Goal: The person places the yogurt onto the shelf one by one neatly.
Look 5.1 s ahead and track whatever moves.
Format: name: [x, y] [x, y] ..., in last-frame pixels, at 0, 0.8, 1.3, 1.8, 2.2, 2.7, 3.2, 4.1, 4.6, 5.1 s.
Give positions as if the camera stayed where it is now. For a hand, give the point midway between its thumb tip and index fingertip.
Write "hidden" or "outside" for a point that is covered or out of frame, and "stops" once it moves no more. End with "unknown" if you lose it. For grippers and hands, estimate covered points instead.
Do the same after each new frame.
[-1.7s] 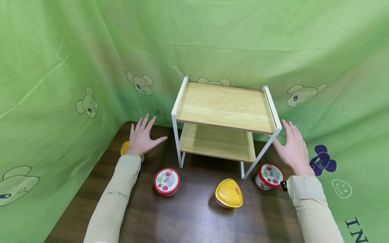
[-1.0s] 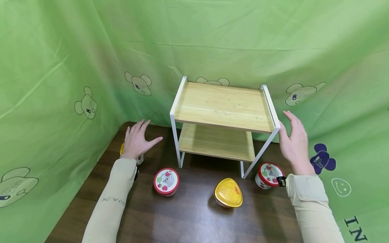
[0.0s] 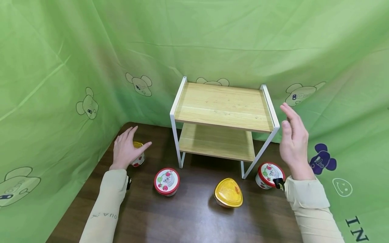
left hand: [146, 135] [136, 142] [135, 145] [135, 146] [135, 146] [134, 144] [134, 146] [138, 145] [140, 145] [144, 141]
right hand: [289, 112] [278, 118] stops

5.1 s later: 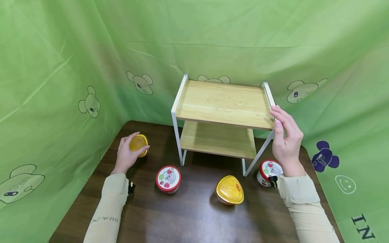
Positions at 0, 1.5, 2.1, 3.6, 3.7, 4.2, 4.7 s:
peach yogurt cup with yellow triangular lid: [139, 145] [147, 147] [156, 147] [164, 152] [164, 152] [169, 154] [176, 156]
left hand: [146, 140] [148, 144] [154, 144] [162, 144] [163, 145] [168, 146] [173, 148]

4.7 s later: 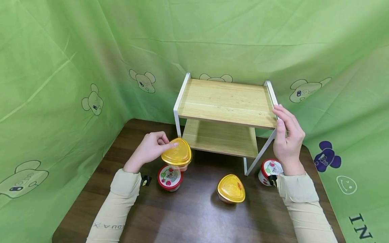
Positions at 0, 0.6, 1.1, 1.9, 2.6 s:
peach yogurt cup with yellow triangular lid: [177, 154] [186, 151] [188, 149] [190, 144] hidden
left hand: [175, 146] [185, 145] [187, 142] [189, 135] unknown

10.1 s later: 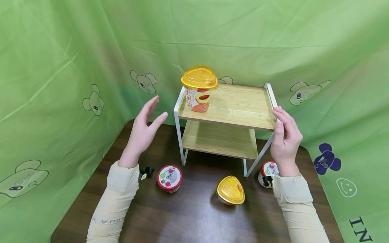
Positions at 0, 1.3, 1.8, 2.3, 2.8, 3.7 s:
left hand: [165, 104] [167, 134] [174, 149] [176, 160] [177, 170] [176, 177]

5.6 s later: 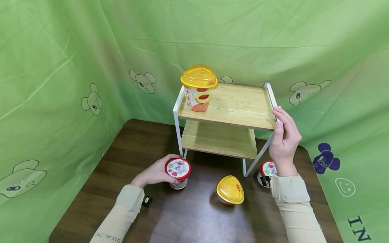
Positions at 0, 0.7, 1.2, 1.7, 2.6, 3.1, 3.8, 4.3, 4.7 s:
strawberry yogurt cup with round red-rimmed lid: [178, 172] [182, 167] [185, 166] [189, 164] [194, 158] [196, 152] [199, 149] [202, 144] [207, 140]
left hand: [182, 170] [185, 166] [187, 164] [190, 163] [194, 157] [197, 152] [198, 148] [201, 145] [206, 142]

